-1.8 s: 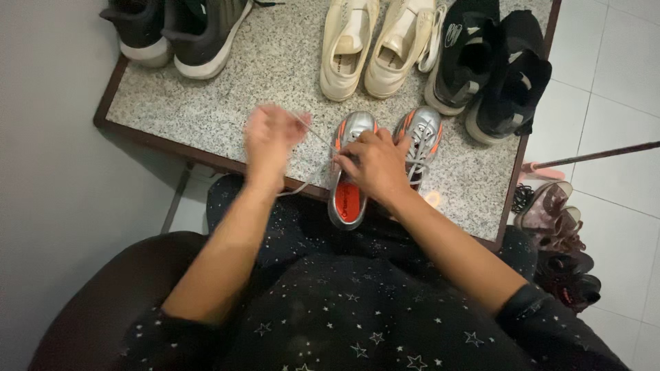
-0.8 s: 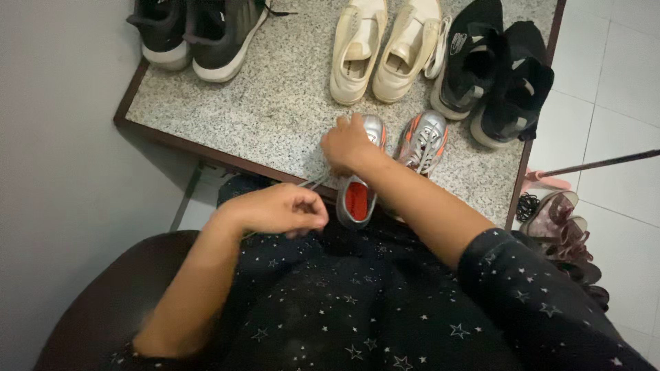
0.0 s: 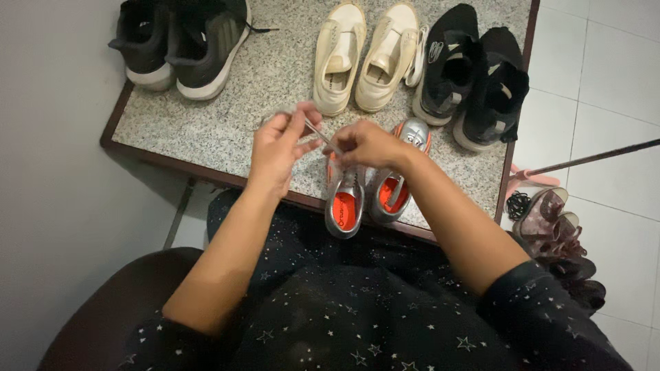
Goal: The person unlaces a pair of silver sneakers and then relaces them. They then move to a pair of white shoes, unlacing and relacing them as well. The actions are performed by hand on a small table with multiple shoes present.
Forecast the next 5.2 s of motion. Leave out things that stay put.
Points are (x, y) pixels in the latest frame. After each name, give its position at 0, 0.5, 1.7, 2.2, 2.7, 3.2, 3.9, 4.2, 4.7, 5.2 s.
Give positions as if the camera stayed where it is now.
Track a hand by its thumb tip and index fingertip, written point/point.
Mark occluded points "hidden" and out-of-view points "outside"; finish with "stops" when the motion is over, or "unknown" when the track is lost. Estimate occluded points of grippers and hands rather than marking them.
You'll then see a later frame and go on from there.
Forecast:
grey shoelace: (322, 137) (308, 119) (361, 134) (354, 139) (353, 161) (356, 164) stops
left hand: (300, 113)/(312, 108) (281, 135)/(273, 153) (357, 123)/(369, 130) (354, 134)/(360, 130) (354, 173)/(359, 168) (355, 181)/(358, 183) (356, 180)/(357, 179) (360, 179)/(359, 176) (366, 180)/(364, 177) (364, 175)/(363, 178)
right hand: (336, 166)/(343, 159) (333, 145)/(330, 144) (369, 113)/(357, 110) (367, 134)/(366, 128) (364, 186)/(374, 175) (373, 185)/(378, 182) (365, 188)/(370, 179) (374, 186)/(372, 180) stops

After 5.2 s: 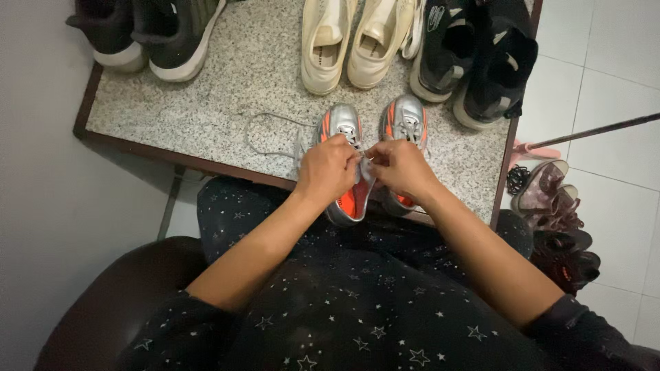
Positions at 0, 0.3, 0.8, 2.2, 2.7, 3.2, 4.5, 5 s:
silver sneaker with orange insole: (345, 165) (344, 159) (342, 170) (346, 146) (347, 149) (350, 149) (349, 145) (357, 171)
grey shoelace: (354, 146) (356, 146) (363, 141) (351, 117) (343, 131) (345, 130) (296, 135) (309, 162)
left hand: (357, 157)/(356, 161) (353, 153)/(353, 156) (347, 163)/(341, 139) (340, 143)/(332, 138) (328, 148)/(330, 146) (327, 150)/(332, 150) outside (296, 114)/(301, 102)
right hand: (371, 169)/(366, 158) (369, 157)/(366, 156) (403, 105)/(400, 113) (359, 103)/(361, 99) (346, 151)/(343, 143) (344, 149)/(348, 146) (339, 144)/(348, 137) (343, 169)/(351, 157)

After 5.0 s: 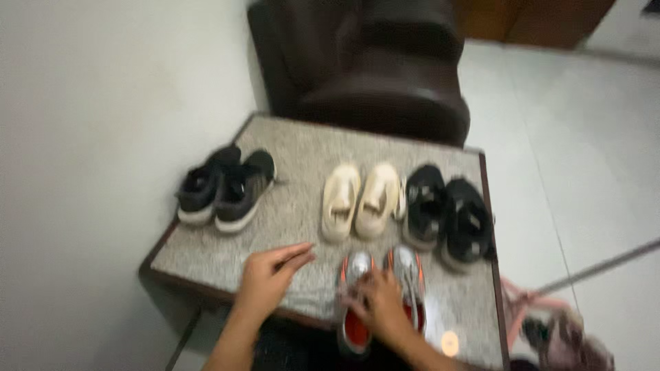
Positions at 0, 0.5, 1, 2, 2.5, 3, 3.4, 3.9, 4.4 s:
silver sneaker with orange insole: (356, 302) (352, 282) (353, 287) (352, 281) (349, 286) (353, 280) (349, 281) stops
grey shoelace: (315, 296) (319, 287) (317, 280) (357, 269) stops
left hand: (304, 257)/(308, 247) (307, 317)/(316, 313) (316, 291)/(318, 297) (363, 264)/(356, 261) (358, 279)/(355, 277) (361, 285)/(359, 284) (361, 282)/(356, 285) (362, 280)/(356, 283) (355, 278)/(356, 279)
right hand: (344, 301)/(351, 289) (330, 271)/(335, 259) (324, 275)/(326, 272) (367, 284)/(369, 279) (368, 284)/(375, 282) (371, 283)/(373, 277) (372, 282)/(371, 277) (369, 280)/(368, 279) (366, 281)/(367, 276)

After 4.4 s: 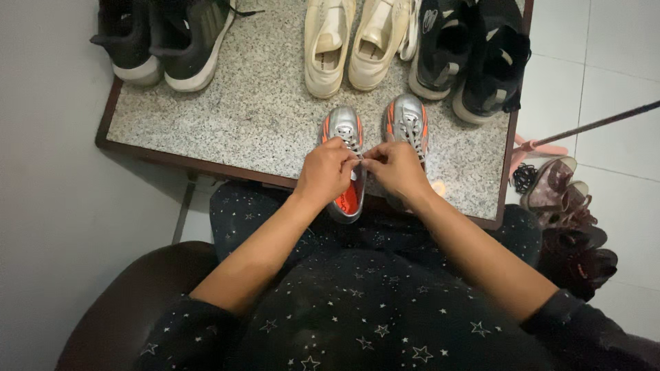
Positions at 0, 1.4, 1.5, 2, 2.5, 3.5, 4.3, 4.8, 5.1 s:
grey shoelace: (352, 147) (352, 146) (351, 145) (351, 145) (352, 148) (428, 121) (336, 149) stops
left hand: (354, 161)/(355, 161) (358, 160)/(356, 159) (356, 160)/(353, 161) (356, 158)/(350, 161) (358, 162)/(354, 160) (346, 172)/(324, 147) (324, 167)/(325, 165) stops
right hand: (366, 164)/(368, 159) (364, 161)/(369, 161) (365, 163)/(368, 162) (366, 161)/(365, 156) (366, 162)/(363, 160) (621, 10)/(575, 43) (339, 166)/(338, 163) (332, 166)/(338, 163) (333, 165)/(339, 163)

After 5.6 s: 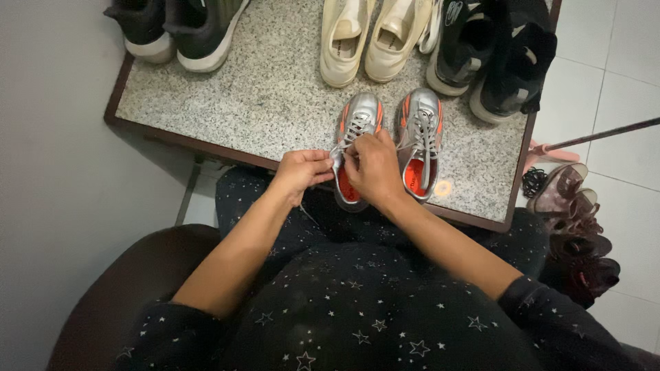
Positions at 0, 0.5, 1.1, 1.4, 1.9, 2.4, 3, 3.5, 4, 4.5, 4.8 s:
grey shoelace: (349, 139) (350, 139) (355, 134) (350, 140) (349, 145) (306, 139) (333, 190) (326, 120) (357, 131) (365, 136) (365, 137)
left hand: (329, 161)/(333, 158) (330, 162)/(334, 158) (338, 157)/(340, 154) (334, 158)/(337, 156) (338, 154)/(339, 153) (152, 69)/(164, 69) (320, 241)/(327, 242) (291, 83)/(313, 86) (361, 95)/(363, 90) (369, 155)/(364, 152) (371, 159)/(368, 155)
right hand: (348, 159)/(353, 156) (343, 158)/(349, 157) (349, 155)/(350, 156) (350, 165)/(350, 159) (345, 161)/(344, 146) (352, 163)/(361, 152) (340, 170)/(336, 158) (339, 142)/(342, 136) (365, 166)/(379, 150) (377, 158)/(382, 158) (378, 157)/(383, 159)

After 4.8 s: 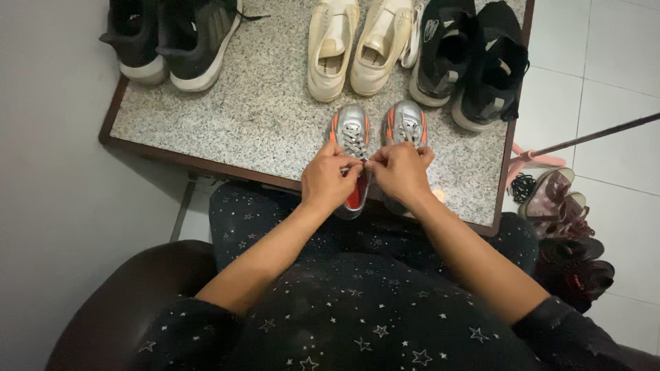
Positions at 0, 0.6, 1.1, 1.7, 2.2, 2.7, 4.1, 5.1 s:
grey shoelace: (354, 146) (353, 150) (350, 149) (351, 150) (351, 156) (393, 151) (349, 145) (364, 93)
left hand: (360, 167)/(358, 164) (359, 170)/(356, 164) (357, 168)/(355, 165) (355, 168)/(354, 166) (350, 174)/(345, 147) (347, 173)/(326, 133) (287, 128)/(283, 147) (370, 98)/(375, 102)
right hand: (367, 165)/(372, 167) (365, 170)/(372, 172) (365, 170)/(371, 168) (362, 172)/(370, 169) (367, 169)/(369, 165) (527, 64)/(507, 84) (393, 159)/(400, 156) (386, 105)/(385, 108)

